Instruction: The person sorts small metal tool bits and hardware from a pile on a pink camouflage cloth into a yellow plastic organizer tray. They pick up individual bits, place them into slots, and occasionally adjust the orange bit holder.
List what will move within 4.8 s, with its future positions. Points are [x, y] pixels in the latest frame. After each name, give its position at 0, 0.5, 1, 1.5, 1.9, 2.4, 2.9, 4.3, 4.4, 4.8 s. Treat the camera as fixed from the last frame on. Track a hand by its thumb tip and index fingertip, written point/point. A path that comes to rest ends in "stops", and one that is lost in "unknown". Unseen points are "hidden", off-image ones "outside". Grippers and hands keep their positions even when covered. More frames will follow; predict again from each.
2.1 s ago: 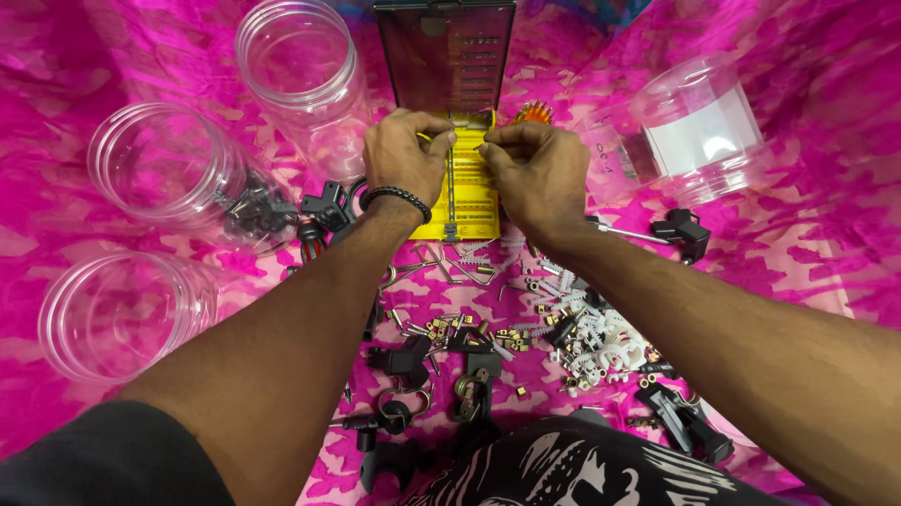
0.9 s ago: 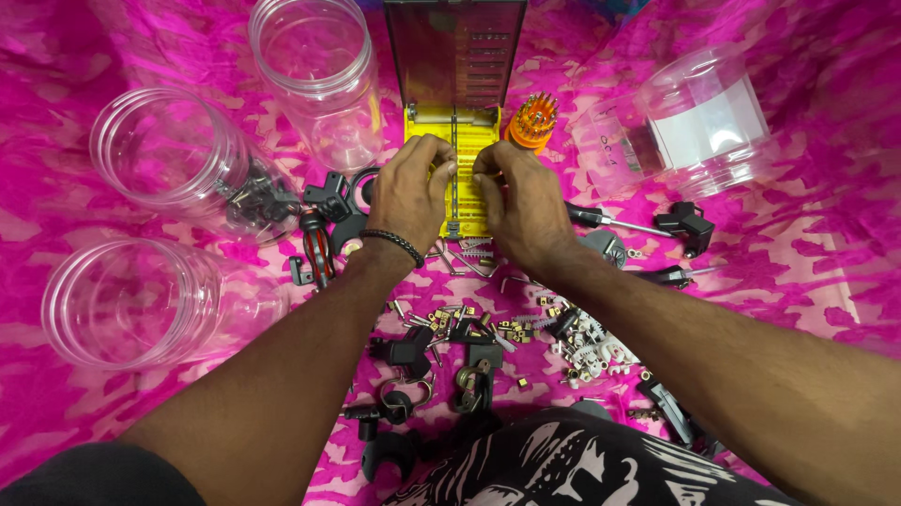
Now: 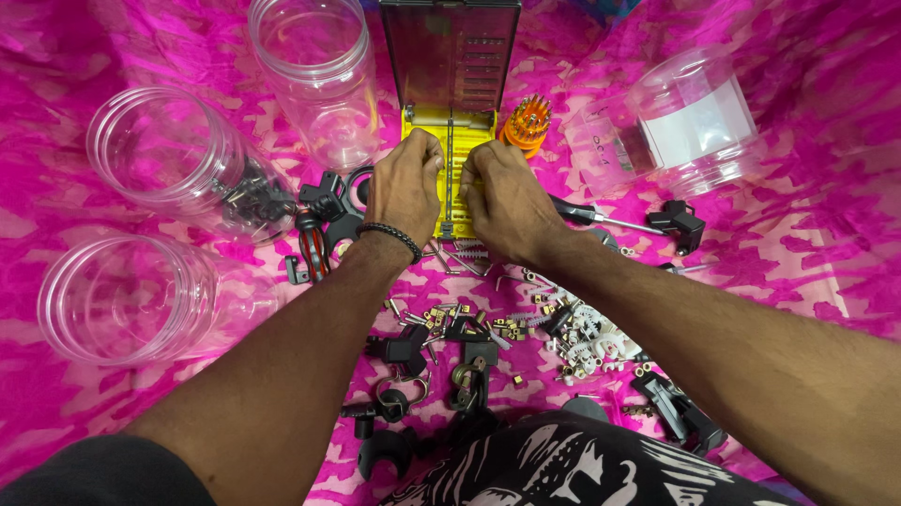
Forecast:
small metal screwdriver bit: hidden hidden [482, 158] [470, 163] [466, 166] [463, 168] stops
left hand: [435, 159]/[430, 156] [438, 152]/[429, 149] [454, 158]/[449, 152] [459, 163]/[454, 161] [457, 165]/[454, 162] [458, 174]/[456, 166] [452, 190]/[449, 168] [429, 300]/[428, 297] [431, 301]/[427, 295] [431, 305]/[426, 281]
right hand: [466, 191]/[474, 179] [471, 189]/[478, 179] [488, 160]/[494, 154] [484, 167]/[483, 159] [479, 167]/[480, 163] [489, 174]/[471, 163] [508, 189]/[497, 176] [496, 275]/[504, 256] [494, 267]/[501, 246] [457, 297]/[464, 287]

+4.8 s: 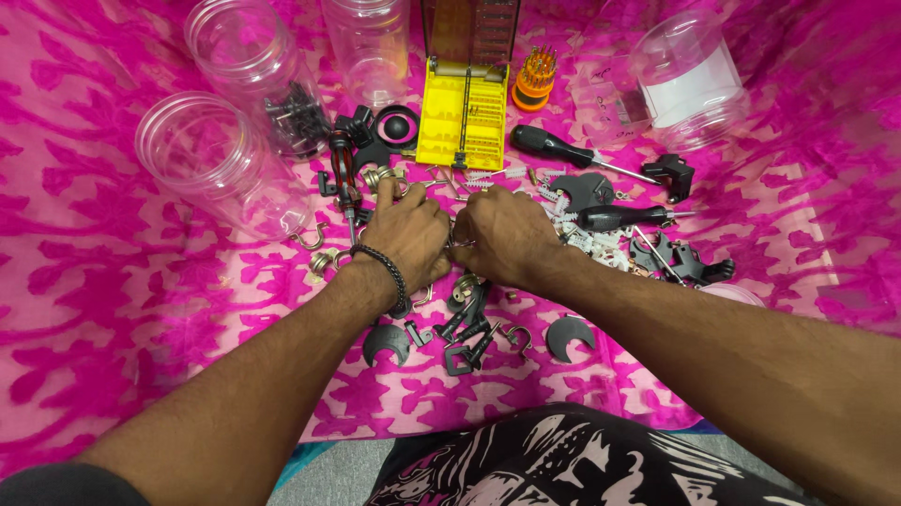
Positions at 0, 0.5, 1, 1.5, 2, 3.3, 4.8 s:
small metal screwdriver bit: hidden hidden hidden hidden [476, 133] [506, 88] [500, 98]
left hand: [433, 262]/[428, 235] [441, 262]/[434, 237] [435, 232]/[436, 224] [426, 239]/[434, 233] [457, 129]/[449, 123] [492, 88]/[494, 67] [483, 105]/[487, 64]
right hand: [462, 255]/[471, 244] [472, 247]/[481, 247] [469, 251]/[474, 246] [470, 255]/[482, 248] [483, 142]/[481, 146] [513, 95]/[519, 86] [510, 100]/[515, 88]

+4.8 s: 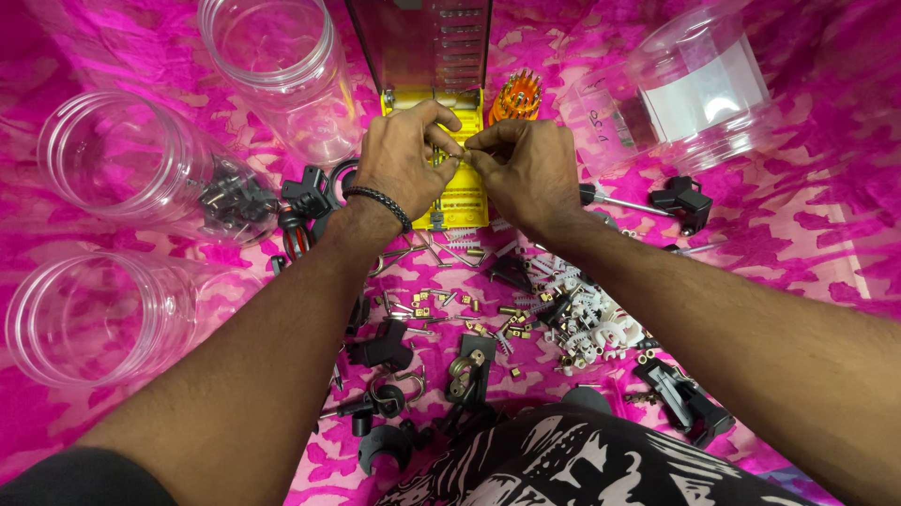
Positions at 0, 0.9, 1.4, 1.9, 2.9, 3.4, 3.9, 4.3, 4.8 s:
small metal screwdriver bit: hidden hidden hidden hidden [485, 168] [473, 159] [463, 167] [460, 172] [482, 168]
left hand: [451, 159]/[451, 128] [449, 168]/[454, 126] [417, 237]/[424, 234] [433, 272]/[434, 257] [446, 186]/[444, 171] [443, 171]/[438, 159] [427, 172]/[432, 151] [436, 159]/[432, 152] [446, 175]/[441, 165]
right hand: [473, 154]/[477, 144] [480, 159]/[478, 147] [470, 233]/[464, 228] [457, 271]/[454, 264] [492, 178]/[486, 167] [479, 164]/[479, 163] [468, 173]/[472, 166] [466, 181]/[467, 169] [492, 179]/[491, 165]

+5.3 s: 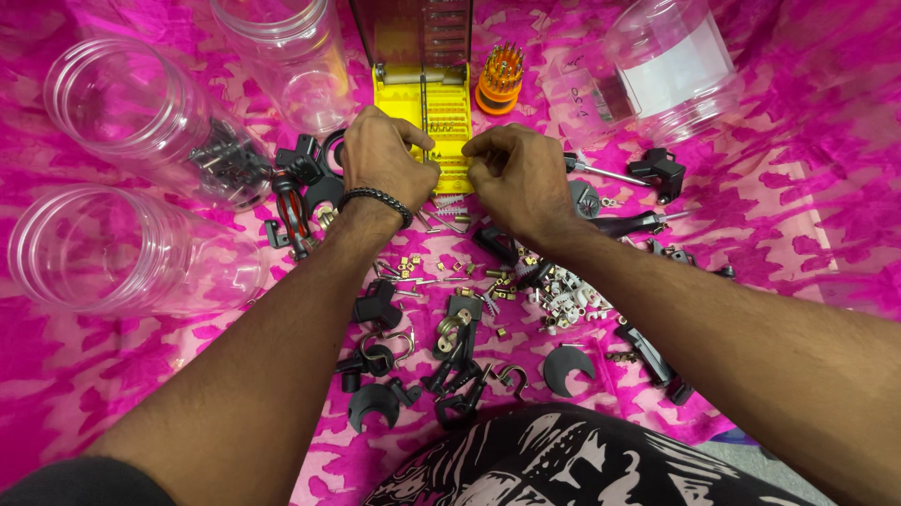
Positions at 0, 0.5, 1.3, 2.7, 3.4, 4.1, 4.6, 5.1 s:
small metal screwdriver bit: [465, 155] [439, 155] [439, 155] [439, 155] [439, 155] hidden hidden hidden
left hand: [428, 165]/[422, 150] [413, 255]/[411, 244] [413, 269]/[407, 262] [436, 236]/[441, 222] [447, 241]/[450, 241] [438, 207]/[437, 213] [432, 155]/[420, 145] [419, 201]/[418, 186]
right hand: [478, 164]/[475, 151] [449, 255]/[440, 246] [443, 261]/[446, 257] [466, 228]/[467, 219] [469, 153]/[469, 150] [455, 168]/[454, 155] [447, 151]/[445, 150] [467, 157]/[471, 147]

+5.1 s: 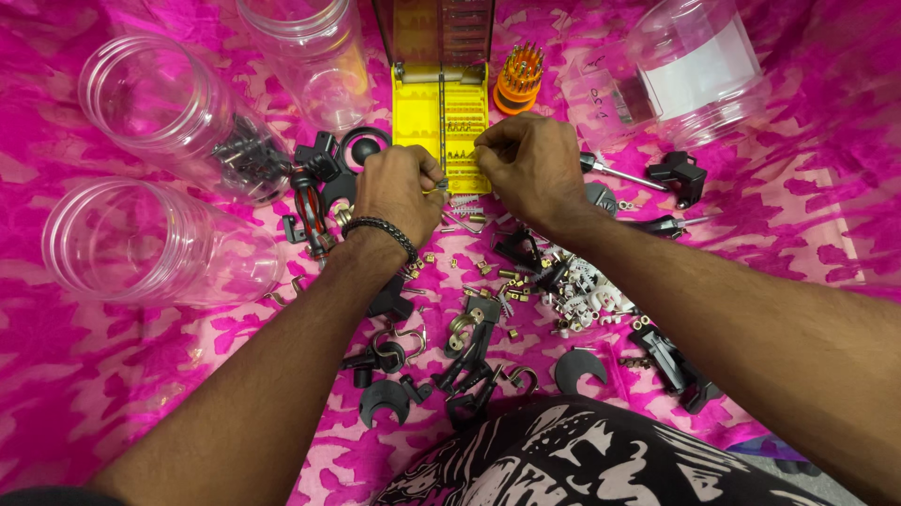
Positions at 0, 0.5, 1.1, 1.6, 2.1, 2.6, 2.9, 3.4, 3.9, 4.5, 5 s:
small square brass nut: hidden hidden hidden hidden hidden hidden [448, 217] [453, 137] [434, 122] stops
left hand: [434, 196]/[433, 181] [417, 188]/[428, 181] [388, 265]/[390, 249] [390, 264]/[398, 257] [408, 263]/[413, 256] [413, 277]/[406, 259] [438, 229]/[436, 217] [446, 151]/[457, 126] [435, 150]/[433, 140] [424, 141]/[426, 136] [423, 144]/[424, 135]
right hand: [483, 153]/[487, 143] [489, 160]/[487, 141] [428, 286]/[421, 274] [439, 283]/[444, 279] [439, 278]/[448, 279] [461, 242]/[467, 231] [488, 162]/[484, 158] [497, 113]/[503, 100] [486, 113]/[489, 103] [489, 120]/[488, 107] [480, 141]/[475, 130]

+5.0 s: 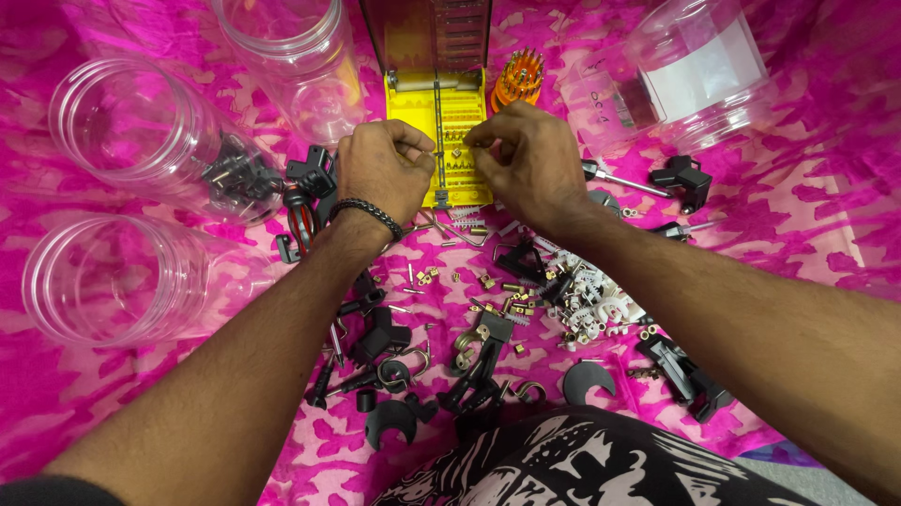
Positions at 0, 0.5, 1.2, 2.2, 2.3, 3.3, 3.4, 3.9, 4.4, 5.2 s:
thin metal screwdriver bit: [429, 152] [408, 151] [408, 162] [435, 164] [443, 165] hidden hidden hidden hidden hidden
left hand: [423, 159]/[424, 149] [396, 157]/[399, 149] [394, 164]/[400, 162] [427, 166]/[415, 148] [438, 165]/[420, 144] [440, 199]/[442, 182] [437, 197]/[443, 180] [429, 196]/[440, 186] [425, 244]/[432, 237] [400, 274]/[393, 265]
right hand: [479, 155]/[474, 144] [470, 166]/[459, 157] [474, 157]/[460, 151] [446, 166]/[442, 147] [449, 172]/[443, 156] [498, 123]/[498, 119] [496, 127]/[498, 124] [491, 139]/[491, 130] [491, 228]/[478, 221] [425, 267]/[407, 257]

